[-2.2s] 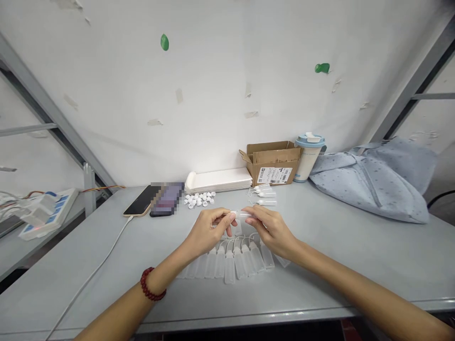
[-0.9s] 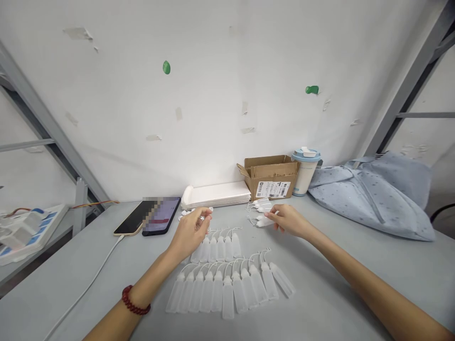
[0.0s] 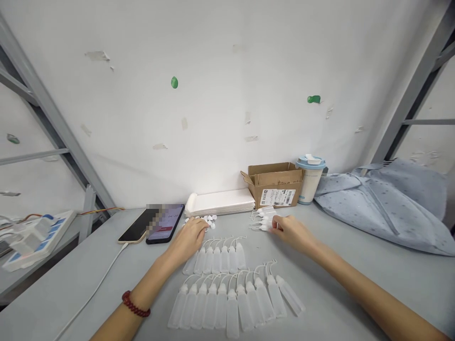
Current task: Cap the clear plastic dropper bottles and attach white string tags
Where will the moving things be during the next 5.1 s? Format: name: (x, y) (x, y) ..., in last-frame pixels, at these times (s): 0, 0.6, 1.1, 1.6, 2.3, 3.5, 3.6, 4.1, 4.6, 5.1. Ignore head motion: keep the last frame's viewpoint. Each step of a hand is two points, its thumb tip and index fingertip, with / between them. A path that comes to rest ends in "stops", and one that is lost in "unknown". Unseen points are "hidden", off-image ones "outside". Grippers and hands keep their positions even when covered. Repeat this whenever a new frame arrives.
clear plastic dropper bottle: (240, 256) (241, 257) (247, 248) (245, 239) (247, 251) (248, 253) (248, 253) (249, 252) (245, 245) (246, 247)
small white bottle cap: hidden (208, 230) (207, 232) (226, 235) (237, 245) (237, 249) (237, 249) (238, 250) (233, 244) (234, 246)
left hand: (204, 227)/(211, 229) (204, 234)/(212, 238) (209, 233)/(210, 234) (230, 237)/(231, 237) (238, 246)/(242, 249) (241, 249)/(240, 264) (241, 251)/(242, 261) (240, 248)/(240, 262) (238, 240)/(232, 264) (239, 243)/(233, 263)
right hand: (274, 228)/(276, 232) (251, 257)/(240, 260) (251, 254)/(243, 259) (251, 255)/(247, 256) (259, 261)/(252, 265) (251, 247)/(253, 250) (251, 246)/(253, 250) (251, 244)/(252, 248) (252, 250)/(246, 242) (252, 251)/(247, 244)

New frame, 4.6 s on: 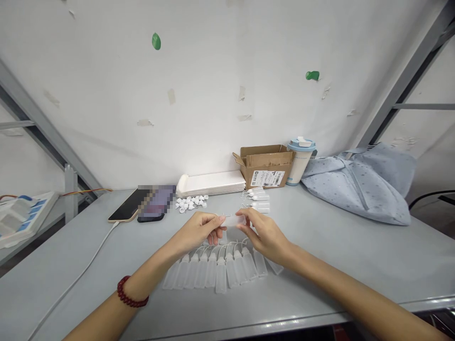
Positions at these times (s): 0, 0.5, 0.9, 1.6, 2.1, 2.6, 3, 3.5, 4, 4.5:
clear plastic dropper bottle: (234, 221) (235, 222) (236, 222) (234, 222) (237, 224) (237, 225) (235, 223) (256, 194) (261, 198) (261, 200)
small white bottle cap: (223, 220) (224, 221) (225, 221) (224, 222) (227, 224) (227, 225) (225, 223) (248, 194) (253, 198) (254, 200)
left hand: (228, 216)/(222, 237) (228, 219)/(222, 235) (229, 224)/(223, 237) (228, 216)/(224, 238) (229, 223)/(220, 241) (228, 228)/(222, 236) (227, 227)/(223, 231) (179, 208)/(184, 209) (182, 212)/(189, 211) (182, 213)/(188, 213)
right hand: (241, 224)/(236, 218) (241, 225)/(237, 219) (239, 222)/(239, 230) (242, 225)/(235, 220) (241, 223)/(237, 230) (242, 221)/(250, 234) (240, 218)/(249, 233) (260, 194)/(256, 192) (265, 199)/(260, 195) (261, 202)/(260, 199)

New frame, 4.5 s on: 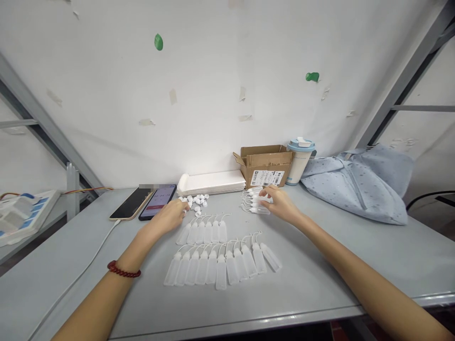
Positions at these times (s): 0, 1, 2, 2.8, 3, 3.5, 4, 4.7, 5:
clear plastic dropper bottle: (223, 231) (223, 231) (230, 230) (240, 217) (240, 216) (235, 213) (228, 223) (238, 229) (238, 229)
small white bottle cap: hidden hidden (204, 211) (206, 211) (206, 211) (217, 216) (218, 218) (226, 225) (226, 227)
left hand: (183, 212)/(189, 212) (186, 213)/(184, 217) (208, 212)/(205, 213) (209, 213)/(206, 214) (210, 213)/(207, 215) (222, 220)/(220, 218) (223, 223)/(223, 218) (231, 232)/(228, 229) (232, 231)/(228, 234)
right hand: (261, 201)/(260, 198) (256, 211)/(251, 210) (250, 229)/(227, 232) (251, 222)/(234, 223) (249, 220)/(236, 221) (241, 222)/(233, 224) (242, 232)/(231, 236) (241, 222)/(242, 229) (239, 221)/(240, 228)

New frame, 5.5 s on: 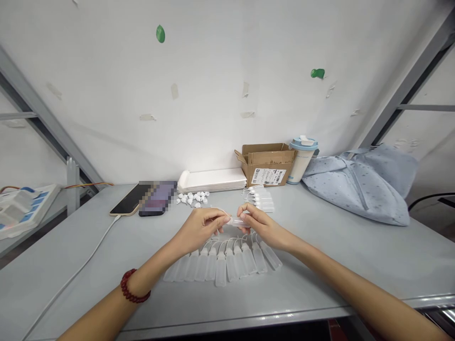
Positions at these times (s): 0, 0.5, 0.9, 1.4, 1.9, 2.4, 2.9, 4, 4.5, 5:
left hand: (230, 219)/(231, 228) (231, 223)/(232, 227) (230, 219)/(229, 231) (230, 216)/(225, 231) (232, 223)/(230, 225) (230, 217)/(226, 234) (231, 215)/(225, 234) (231, 218)/(223, 238) (230, 228)/(223, 240) (230, 226)/(229, 230)
right hand: (241, 213)/(240, 219) (241, 212)/(242, 220) (240, 212)/(243, 220) (236, 222)/(239, 218) (238, 216)/(242, 225) (238, 217)/(238, 219) (237, 221)/(234, 219) (238, 221)/(239, 230) (238, 224)/(249, 236) (239, 222)/(245, 233)

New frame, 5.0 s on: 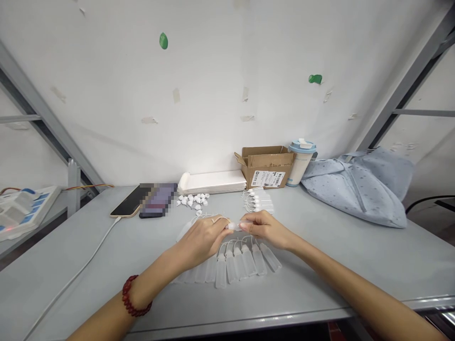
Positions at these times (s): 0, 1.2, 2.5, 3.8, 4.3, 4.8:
clear plastic dropper bottle: (240, 226) (261, 209) (262, 213) (266, 217) stops
clear plastic dropper bottle: hidden (216, 230) (216, 230) (221, 232) (225, 228) (227, 224)
small white bottle cap: (232, 226) (253, 209) (255, 213) (258, 216) stops
left hand: (229, 228)/(228, 231) (202, 205)/(200, 214) (202, 209)/(198, 217) (209, 201)/(210, 206) (211, 201)/(208, 211) (210, 200)/(208, 210)
right hand: (238, 223)/(244, 234) (258, 209)/(256, 208) (260, 212)/(251, 211) (233, 231)/(216, 232) (225, 236)/(219, 229) (227, 240)/(218, 217)

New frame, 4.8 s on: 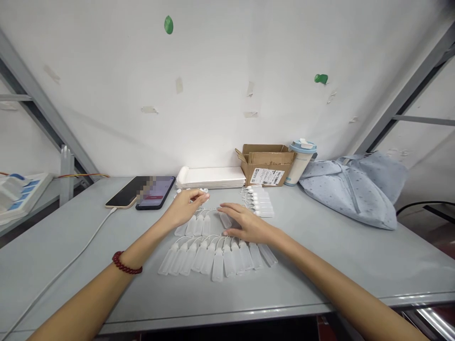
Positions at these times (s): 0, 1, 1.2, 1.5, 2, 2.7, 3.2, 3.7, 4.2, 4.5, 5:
clear plastic dropper bottle: (225, 220) (228, 219) (230, 219) (231, 218) (239, 202) (237, 203) (235, 204) (230, 208) stops
small white bottle cap: (207, 196) (207, 195) (207, 195) (208, 196) (218, 204) (223, 202) (221, 203) (219, 205) (221, 205) stops
left hand: (210, 194)/(207, 204) (210, 195)/(206, 205) (211, 194)/(206, 205) (213, 195)/(207, 203) (224, 207)/(222, 206) (224, 204)/(227, 202) (224, 204)/(226, 205) (222, 202)/(223, 205) (225, 206)/(226, 206) (226, 208)/(225, 208) (225, 209)/(225, 212)
right hand: (225, 234)/(216, 212) (227, 228)/(217, 214) (229, 228)/(220, 215) (229, 226)/(223, 215) (247, 204)/(236, 197) (248, 198)/(235, 196) (245, 199)/(235, 200) (239, 206)/(233, 208) (240, 204)/(239, 206) (240, 206)/(241, 210) (239, 208)/(241, 211)

